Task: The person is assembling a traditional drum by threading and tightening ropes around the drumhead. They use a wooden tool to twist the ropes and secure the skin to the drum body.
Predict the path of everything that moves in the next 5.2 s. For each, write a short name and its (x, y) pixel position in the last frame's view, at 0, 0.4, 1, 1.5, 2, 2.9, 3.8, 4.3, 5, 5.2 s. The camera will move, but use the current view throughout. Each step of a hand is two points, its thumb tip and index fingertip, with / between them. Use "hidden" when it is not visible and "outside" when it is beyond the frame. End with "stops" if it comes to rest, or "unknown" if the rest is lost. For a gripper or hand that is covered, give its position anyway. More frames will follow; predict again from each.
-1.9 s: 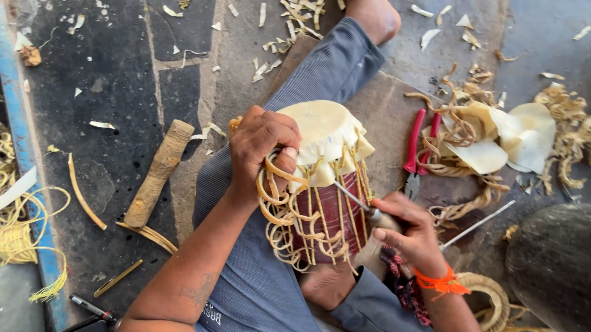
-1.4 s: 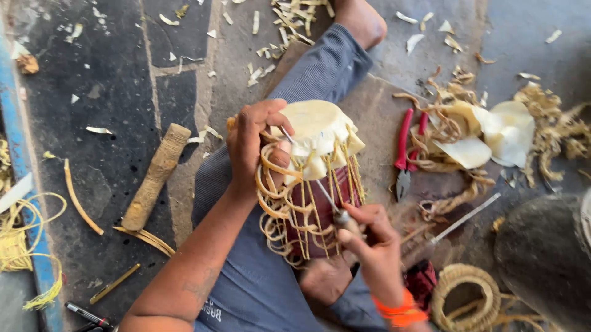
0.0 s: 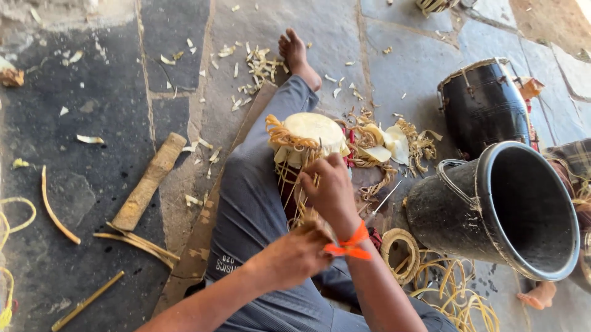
small maroon drum with cream skin: (309, 155) (311, 155) (300, 163) stops
wooden-handled awl: hidden (325, 197) (325, 197) (325, 197) (325, 197) (315, 200) (312, 198) (317, 196) stops
rawhide lacing strip: (303, 198) (297, 228) (314, 223) (349, 249) (342, 270) (295, 144) (291, 143) (298, 145) (289, 147) (294, 143)
left hand: (323, 262)/(326, 258) (303, 167)/(301, 161) (352, 282)/(349, 278) (344, 248)/(338, 249) (330, 284)/(339, 230) (300, 141)/(298, 139) (297, 143)/(293, 143) (297, 148)/(293, 142) (301, 157)/(297, 151) (299, 154)/(293, 149)
right hand: (305, 174)/(312, 171) (293, 285)/(289, 274) (396, 253)/(392, 255) (370, 261)/(372, 253) (367, 267)/(366, 265) (315, 214)/(324, 197) (313, 219)/(320, 193) (304, 145)/(306, 141) (315, 158)/(318, 158) (315, 200)/(326, 191)

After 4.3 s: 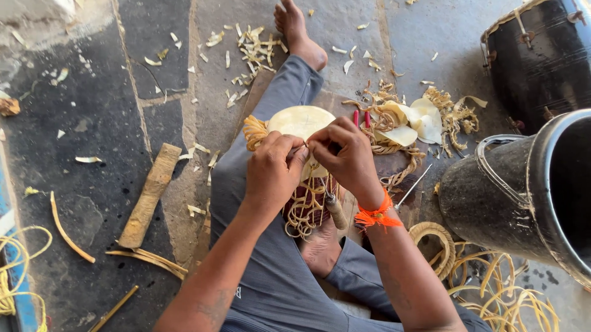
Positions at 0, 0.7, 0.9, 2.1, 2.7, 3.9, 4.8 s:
small maroon drum with cream skin: (305, 166) (308, 165) (307, 164) (306, 165) (305, 169) (307, 154) (311, 166)
wooden-handled awl: (331, 200) (331, 200) (331, 200) (347, 193) (346, 197) (316, 196) (341, 191)
rawhide lacing strip: (305, 145) (293, 150) (299, 144) (271, 122) (269, 126) (284, 170) (294, 172)
left hand: (304, 148)/(299, 142) (309, 160)/(302, 155) (306, 157)/(298, 153) (283, 124)/(277, 123) (286, 124)/(281, 124) (299, 128)/(287, 135) (271, 192)/(262, 170)
right hand: (313, 143)/(315, 138) (327, 156)/(331, 156) (330, 202)/(343, 191) (348, 223)/(348, 182) (348, 215)/(355, 189) (312, 218)/(329, 197) (333, 185)/(342, 171)

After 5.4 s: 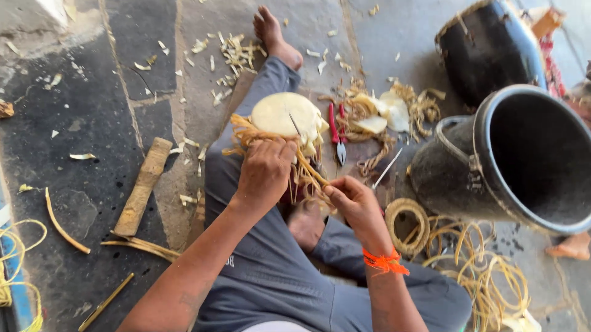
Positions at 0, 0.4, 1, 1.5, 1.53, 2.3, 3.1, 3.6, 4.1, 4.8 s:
rawhide lacing strip: (311, 171) (297, 226) (350, 202) (354, 228) (357, 227) (527, 260) (309, 139) (216, 138) (287, 143) (288, 141)
bundle of twisted rawhide strips: (369, 140) (369, 140) (369, 140) (369, 140) (369, 140) (369, 140) (368, 151) (372, 152) (551, 145) hidden
left hand: (287, 158)/(291, 147) (290, 160)/(294, 156) (346, 220)/(340, 213) (353, 232)/(347, 228) (353, 232)/(347, 227) (544, 287)/(534, 263) (312, 116)/(299, 119) (236, 131)/(229, 128) (287, 128)/(278, 127) (294, 132)/(289, 130)
right hand: (327, 191)/(324, 191) (306, 313)/(303, 306) (357, 233)/(352, 222) (362, 242)/(358, 228) (369, 242)/(366, 228) (545, 249)/(574, 249) (378, 163)/(373, 157) (383, 141)/(380, 138) outside (512, 149)/(521, 131)

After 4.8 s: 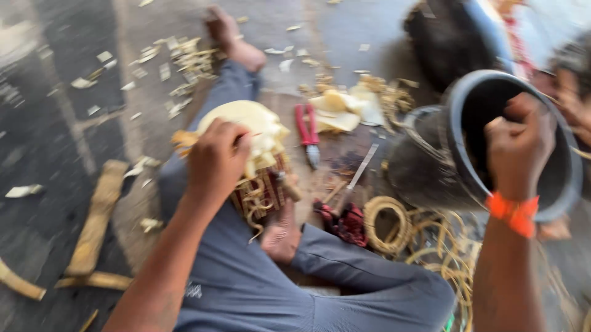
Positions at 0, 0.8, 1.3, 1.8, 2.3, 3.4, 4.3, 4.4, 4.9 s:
small maroon drum with cream skin: (251, 155) (251, 155) (251, 155) (251, 155) (251, 155) (241, 164) (242, 170) (242, 169) (239, 164)
wooden-handled awl: (286, 182) (269, 193) (268, 192) (264, 190) (264, 190) (264, 190) (251, 172) (257, 176) (270, 190)
rawhide lacing strip: (242, 148) (219, 142) (216, 141) (224, 140) (226, 141) (232, 143) (207, 140) (206, 142) (197, 133)
left hand: (247, 137)/(242, 135) (224, 138)/(219, 139) (223, 135)/(218, 138) (223, 137)/(218, 141) (227, 138)/(222, 139) (251, 169)/(246, 158) (215, 133)/(205, 131) (217, 136)/(204, 134) (213, 135)/(191, 119)
right hand: (482, 130)/(489, 110) (270, 220)/(277, 202) (273, 221)/(277, 193) (228, 142)/(222, 121) (234, 144)/(232, 124) (245, 135)/(247, 135) (268, 190)/(248, 182) (270, 200)/(258, 182) (289, 210)/(269, 200)

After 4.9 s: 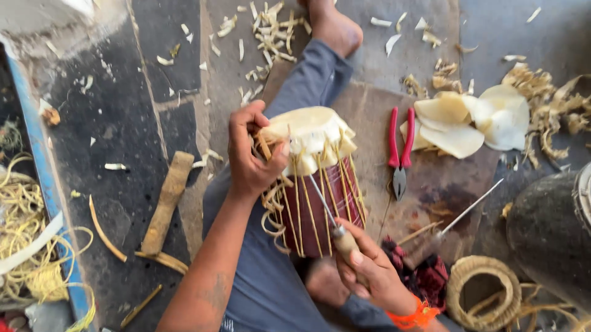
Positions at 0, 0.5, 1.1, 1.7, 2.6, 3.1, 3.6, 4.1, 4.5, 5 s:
small maroon drum with cream skin: (312, 180) (316, 191) (315, 190) (318, 186) (311, 189) (312, 191) (307, 186) (294, 199) (294, 201) (297, 186)
wooden-handled awl: (339, 232) (345, 243) (345, 241) (344, 238) (344, 238) (361, 219) (331, 225) (303, 215) (302, 236) (317, 241)
rawhide lacing strip: (265, 148) (269, 155) (273, 153) (276, 158) (266, 146) (265, 145) (267, 147) (263, 164) (266, 180) (261, 178)
left hand: (285, 151)/(261, 129) (290, 163)/(271, 142) (269, 132)/(254, 133) (290, 158)/(291, 152) (283, 144)/(278, 141) (282, 142)/(277, 143) (291, 144)/(273, 139) (288, 153)/(272, 158) (278, 161)/(279, 154) (219, 177)/(217, 159)
right hand: (357, 256)/(338, 226) (369, 257)/(337, 238) (363, 257)/(339, 233) (364, 255)/(338, 232) (345, 256)/(353, 226) (360, 231)/(369, 208) (337, 244)/(344, 222) (302, 246)/(323, 225) (297, 252)/(305, 246) (283, 200)/(289, 191)

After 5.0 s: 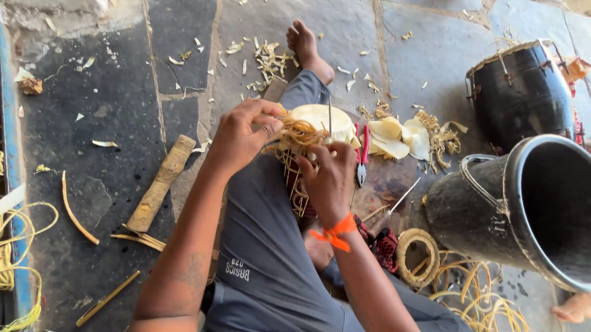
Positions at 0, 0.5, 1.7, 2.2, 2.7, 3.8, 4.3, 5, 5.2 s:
wooden-handled awl: (331, 124) (331, 124) (331, 124) (331, 124) (331, 124) (320, 177) stops
rawhide lacing strip: (297, 134) (321, 175) (328, 181) (387, 219) (539, 281) (308, 106) (310, 104) (316, 106) (322, 105)
left hand: (278, 124)/(276, 112) (320, 159)/(314, 142) (362, 232)/(357, 228) (366, 201)/(359, 207) (549, 308)/(590, 284) (314, 106)/(310, 108) (317, 105)/(313, 107) (321, 107)/(316, 108) (322, 107)/(317, 108)
right hand: (301, 161)/(308, 151) (323, 203)/(319, 214) (364, 241)/(387, 206) (412, 245)/(416, 235) (544, 269)/outside (309, 199)/(325, 179) (308, 199)/(324, 180) (337, 133)/(339, 124) (328, 106)/(329, 101)

